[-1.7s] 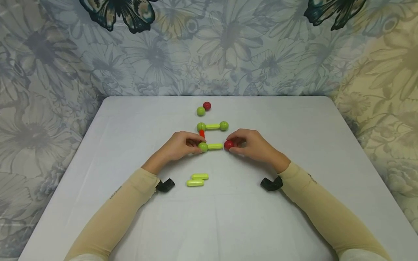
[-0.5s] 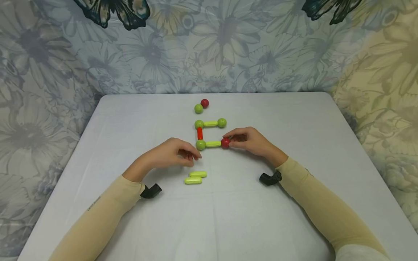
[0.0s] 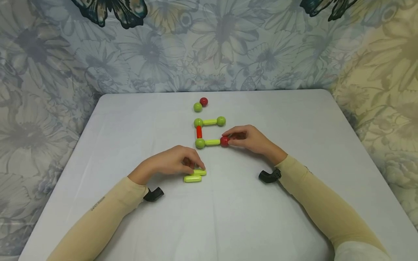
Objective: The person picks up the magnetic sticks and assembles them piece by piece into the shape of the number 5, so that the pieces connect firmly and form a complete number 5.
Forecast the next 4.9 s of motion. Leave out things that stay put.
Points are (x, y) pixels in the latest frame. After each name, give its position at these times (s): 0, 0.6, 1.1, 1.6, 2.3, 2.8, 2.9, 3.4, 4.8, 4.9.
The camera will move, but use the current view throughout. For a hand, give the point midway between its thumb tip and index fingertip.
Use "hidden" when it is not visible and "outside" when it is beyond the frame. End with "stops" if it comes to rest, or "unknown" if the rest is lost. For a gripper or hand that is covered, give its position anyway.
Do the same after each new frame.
yellow-green magnetic stick: (198, 173) (200, 169) (202, 168) (216, 158) (225, 154) stops
left hand: (204, 172) (205, 169) (208, 169) (221, 160) (231, 156) (234, 156) (235, 158) (236, 158) (204, 103) (205, 104)

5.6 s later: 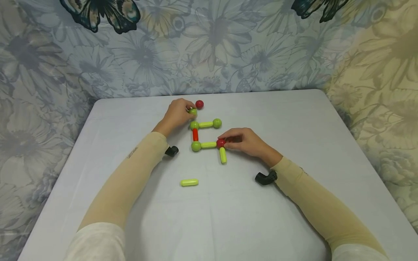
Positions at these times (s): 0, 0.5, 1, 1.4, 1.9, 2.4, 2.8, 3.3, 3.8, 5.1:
green magnetic ball: (193, 112) (191, 113) (198, 120) (209, 136) (217, 157) (222, 170) stops
left hand: (201, 112) (197, 112) (204, 120) (215, 138) (223, 158) (229, 171) (230, 171) (230, 169) (231, 169) (196, 184)
right hand: (227, 143) (227, 143) (227, 143) (227, 142) (227, 143) (227, 142) (227, 142) (228, 142) (227, 142) (231, 166)

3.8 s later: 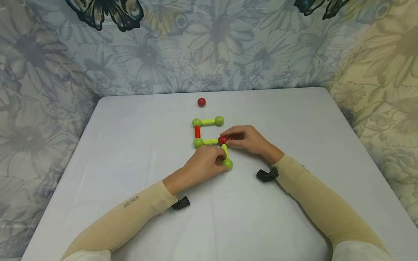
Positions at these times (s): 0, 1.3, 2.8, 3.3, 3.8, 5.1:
yellow-green magnetic stick: hidden (190, 178) (213, 165) stops
left hand: (232, 166) (198, 181) (220, 168) (219, 164) (203, 109) (204, 107)
right hand: (229, 139) (232, 164) stops

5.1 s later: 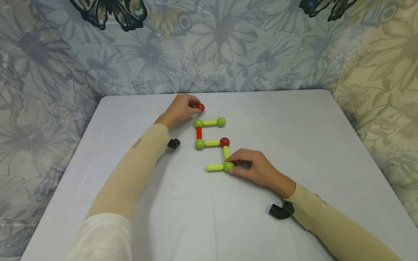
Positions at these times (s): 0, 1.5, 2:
red magnetic ball: (200, 108) (196, 165) (198, 168)
left hand: (206, 108) (201, 166) (203, 169)

